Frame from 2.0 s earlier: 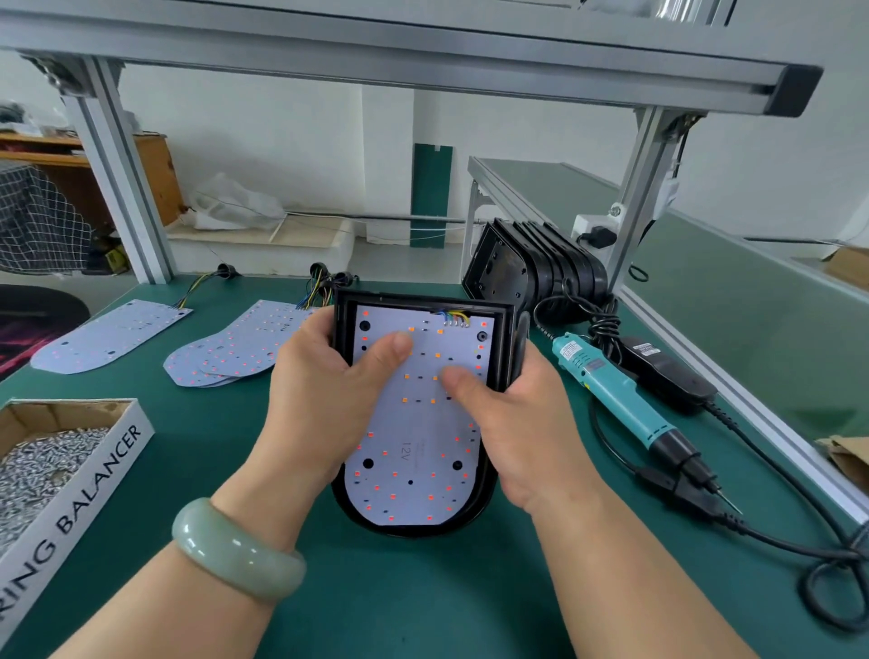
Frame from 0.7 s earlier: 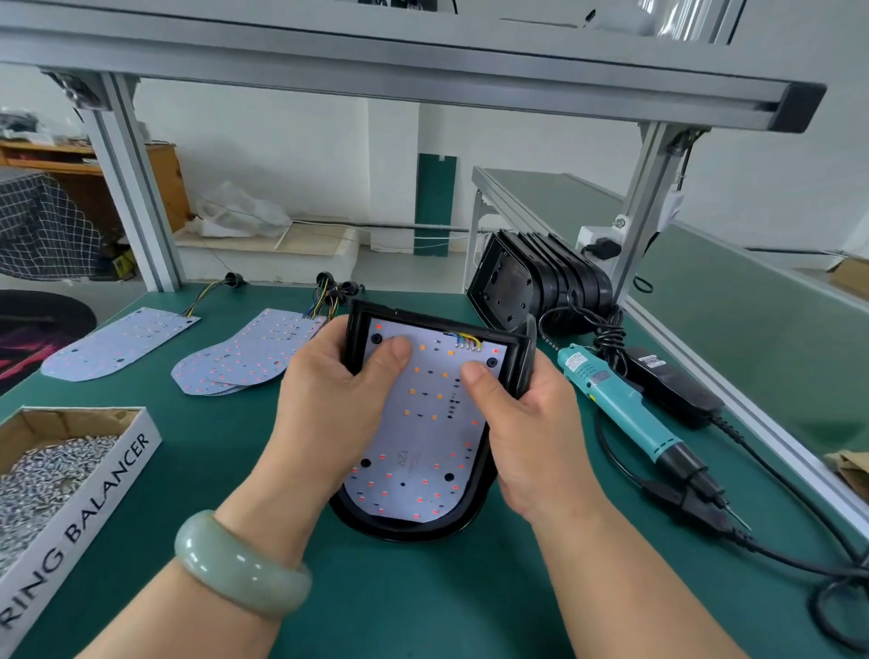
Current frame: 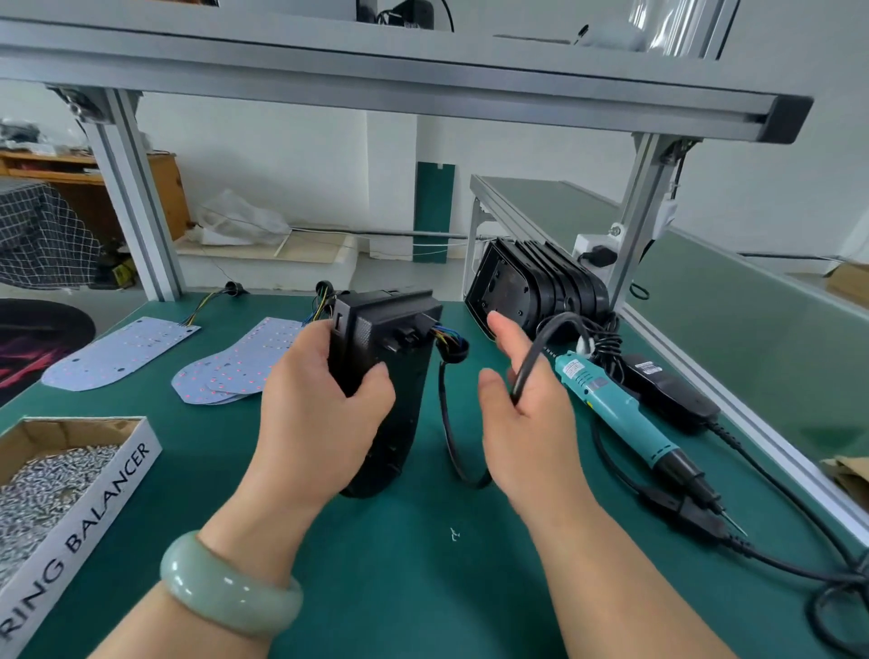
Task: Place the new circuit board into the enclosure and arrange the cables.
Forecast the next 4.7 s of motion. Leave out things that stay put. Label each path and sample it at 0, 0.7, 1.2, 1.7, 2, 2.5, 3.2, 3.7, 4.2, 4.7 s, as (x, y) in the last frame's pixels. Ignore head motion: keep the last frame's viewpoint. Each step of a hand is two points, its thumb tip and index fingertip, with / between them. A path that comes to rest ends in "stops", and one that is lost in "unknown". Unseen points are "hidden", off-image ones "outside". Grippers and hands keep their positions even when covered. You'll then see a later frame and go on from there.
black enclosure with LED circuit board: (384, 380) (366, 340) (307, 356) (332, 349) (320, 335) (351, 337) (439, 351) (433, 361) (433, 364) (451, 353)
black cable with white connector: (520, 380) (494, 390) (434, 392) (434, 392) (425, 399) (461, 400) (525, 480) (528, 504) (529, 513) (526, 520)
left hand: (382, 358)/(376, 358) (347, 358)/(314, 409) (414, 347)/(443, 396) (405, 362)/(438, 378) (380, 340)/(399, 352) (398, 350)/(444, 377) (452, 397)/(396, 343) (437, 392)/(437, 380) (448, 387)/(436, 377) (461, 403)/(467, 399)
right hand: (482, 368)/(480, 308) (455, 363)/(464, 396) (398, 393)/(400, 429) (400, 394)/(397, 408) (402, 422)/(434, 459) (447, 422)/(429, 427) (498, 353)/(479, 356) (498, 362)/(493, 367) (485, 358)/(483, 343) (496, 364)/(478, 347)

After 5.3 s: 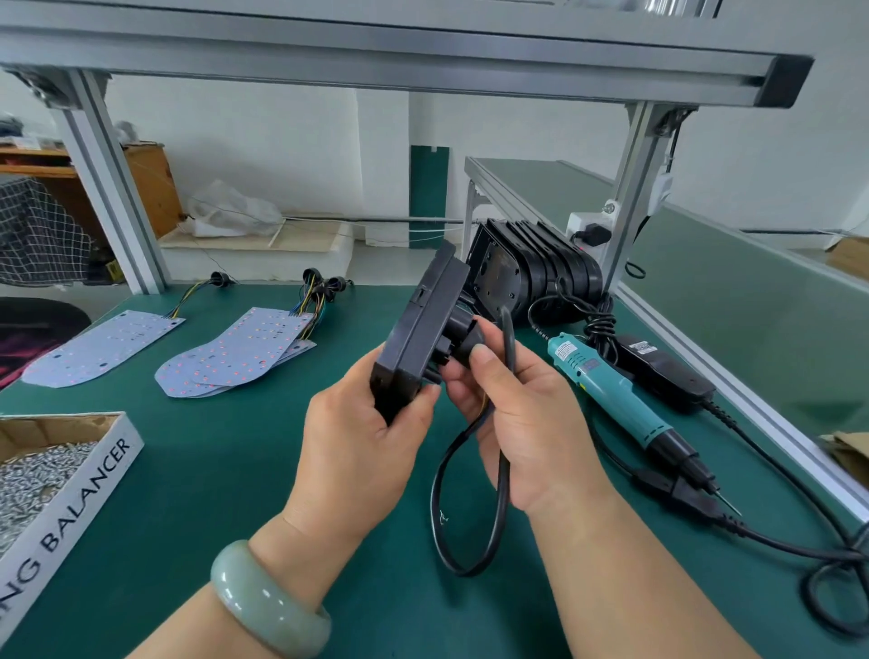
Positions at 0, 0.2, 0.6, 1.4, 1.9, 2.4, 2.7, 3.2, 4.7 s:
black enclosure with LED circuit board: (424, 337) (420, 339) (422, 339) (412, 340) (417, 341) (429, 345) (426, 341) (429, 345) (432, 437)
black cable with white connector: (501, 503) (495, 492) (497, 502) (496, 510) (504, 515) (509, 517) (480, 514) (500, 508) hidden
left hand: (437, 385)/(432, 388) (432, 384)/(420, 392) (438, 378)/(423, 392) (430, 381)/(426, 378) (424, 387)/(419, 376) (424, 397)/(411, 406) (419, 394)/(419, 398) (427, 396)/(418, 394) (423, 444)/(389, 295)
right hand: (464, 349)/(461, 320) (448, 356)/(463, 312) (467, 340)/(455, 339) (461, 341)/(458, 312) (466, 339)/(452, 309) (480, 347)/(480, 362) (466, 346)/(474, 356) (473, 347)/(471, 335) (505, 432)/(432, 350)

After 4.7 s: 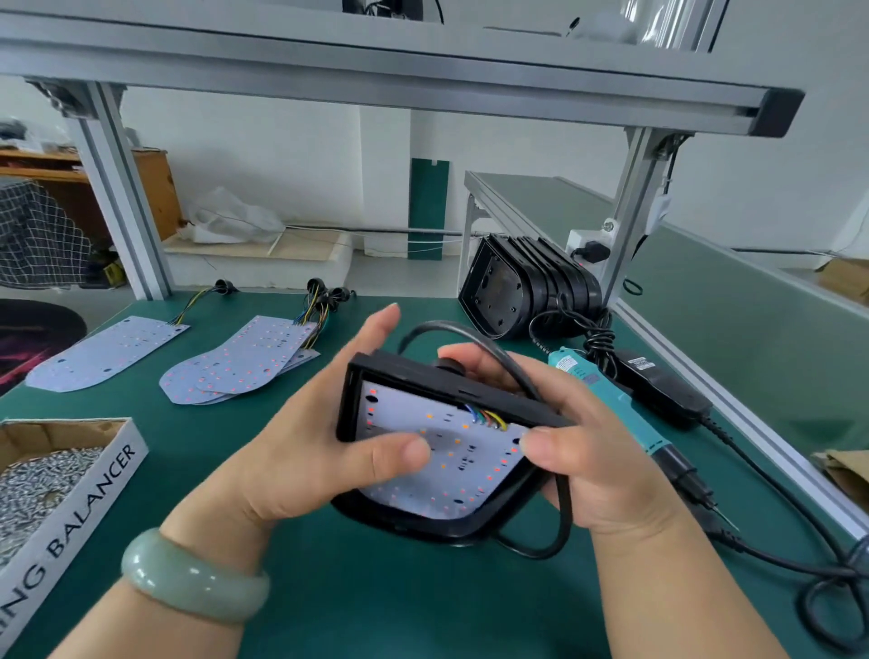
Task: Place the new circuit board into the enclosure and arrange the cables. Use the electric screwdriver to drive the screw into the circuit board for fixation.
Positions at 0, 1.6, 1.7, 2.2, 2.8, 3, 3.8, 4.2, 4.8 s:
black enclosure with LED circuit board: (441, 448) (405, 473) stops
teal electric screwdriver: hidden (617, 407) (616, 407) (608, 369) (617, 347) (591, 373) (585, 383) (597, 393) (620, 401)
right hand: (513, 445)/(443, 363) (613, 409)/(640, 407) (601, 431)/(624, 422) (585, 381)/(585, 373) (597, 283)/(590, 299) (612, 323)/(569, 332) (611, 341)/(571, 348) (641, 349)/(583, 357) (622, 363)/(615, 368)

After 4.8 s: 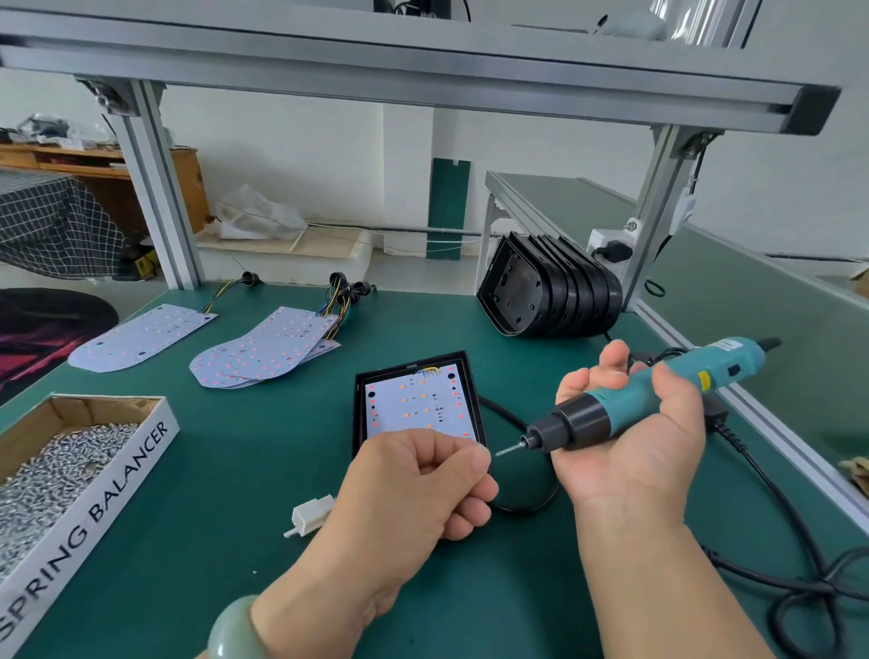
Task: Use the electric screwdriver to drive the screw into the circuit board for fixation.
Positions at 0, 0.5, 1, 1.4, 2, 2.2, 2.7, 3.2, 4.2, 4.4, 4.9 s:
black enclosure with LED circuit board: (418, 419) (418, 419) (418, 419) (418, 419) (418, 419) (418, 419) (418, 419) (418, 419) (437, 448) stops
teal electric screwdriver: (638, 398) (632, 391) (630, 387) (630, 392) (634, 396) (632, 395) (626, 396) (622, 395) (613, 376) (600, 375) (591, 354)
small silver screw: hidden (477, 429) (448, 424) (447, 428) (443, 421) (442, 423) (452, 419) (454, 421) (442, 488) (435, 492) (435, 491)
left hand: (480, 450)/(492, 474) (468, 427)/(492, 447) (438, 418)/(452, 449) (436, 422)/(447, 450) (411, 377)/(430, 396) (351, 382)/(353, 383) (452, 425)/(467, 441) (445, 427)/(459, 439) (429, 440)/(389, 434) stops
right hand: (641, 358)/(634, 363) (621, 354)/(629, 354) (627, 333)/(616, 345) (638, 339)/(622, 336) (656, 342)/(630, 339) (649, 343)/(629, 341) (644, 344)/(622, 339) (634, 339)/(615, 341) (566, 333)/(575, 354) (547, 338)/(554, 355) (530, 332)/(534, 341)

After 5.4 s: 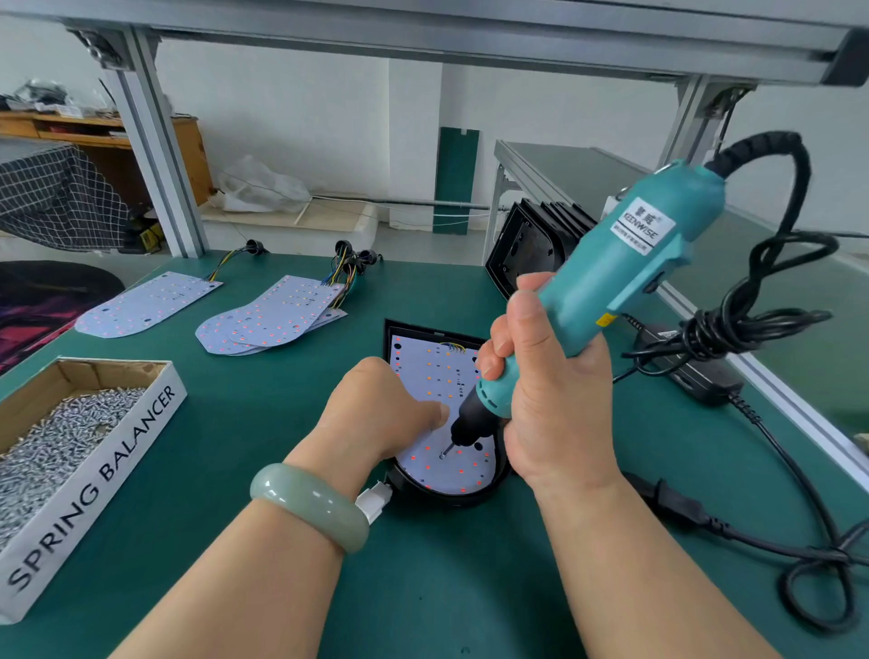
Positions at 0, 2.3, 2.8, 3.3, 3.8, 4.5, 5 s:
black enclosure with LED circuit board: (441, 410) (437, 429) stops
teal electric screwdriver: (595, 292) (650, 364) (651, 366) (651, 369) (654, 365) (680, 370) (691, 308)
small silver screw: (443, 455) (430, 476) stops
small silver screw: hidden hidden hidden (466, 395) (474, 394) (481, 386) (494, 382)
left hand: (440, 404)/(394, 397) (125, 337)/(133, 324) (426, 380)/(422, 367) (454, 385)/(463, 405) (458, 386)/(469, 411) (439, 403)/(386, 404) (443, 411)/(388, 389)
right hand: (515, 290)/(519, 291) (639, 306)/(629, 320) (665, 306)/(640, 317) (673, 306)/(645, 321) (665, 306)/(645, 318) (689, 306)/(667, 324) (640, 263)/(643, 280)

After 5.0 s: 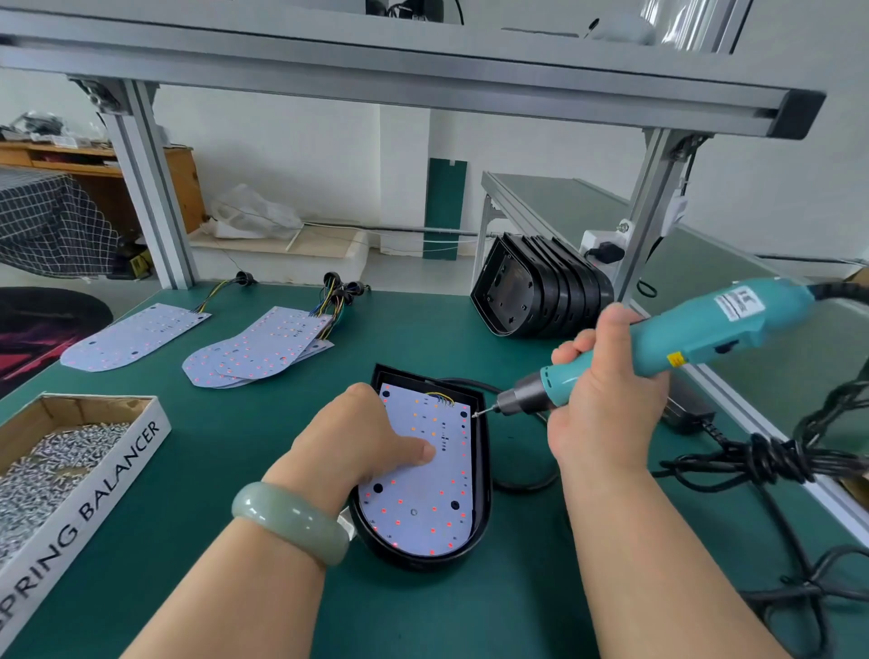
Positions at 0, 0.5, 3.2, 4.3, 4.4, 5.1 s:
teal electric screwdriver: (654, 345) (574, 303) hidden (620, 392) (618, 393) (607, 399)
small silver screw: (474, 416) (448, 420) hidden hidden hidden hidden
right hand: (606, 302)/(611, 318) (521, 286)/(531, 293) unknown

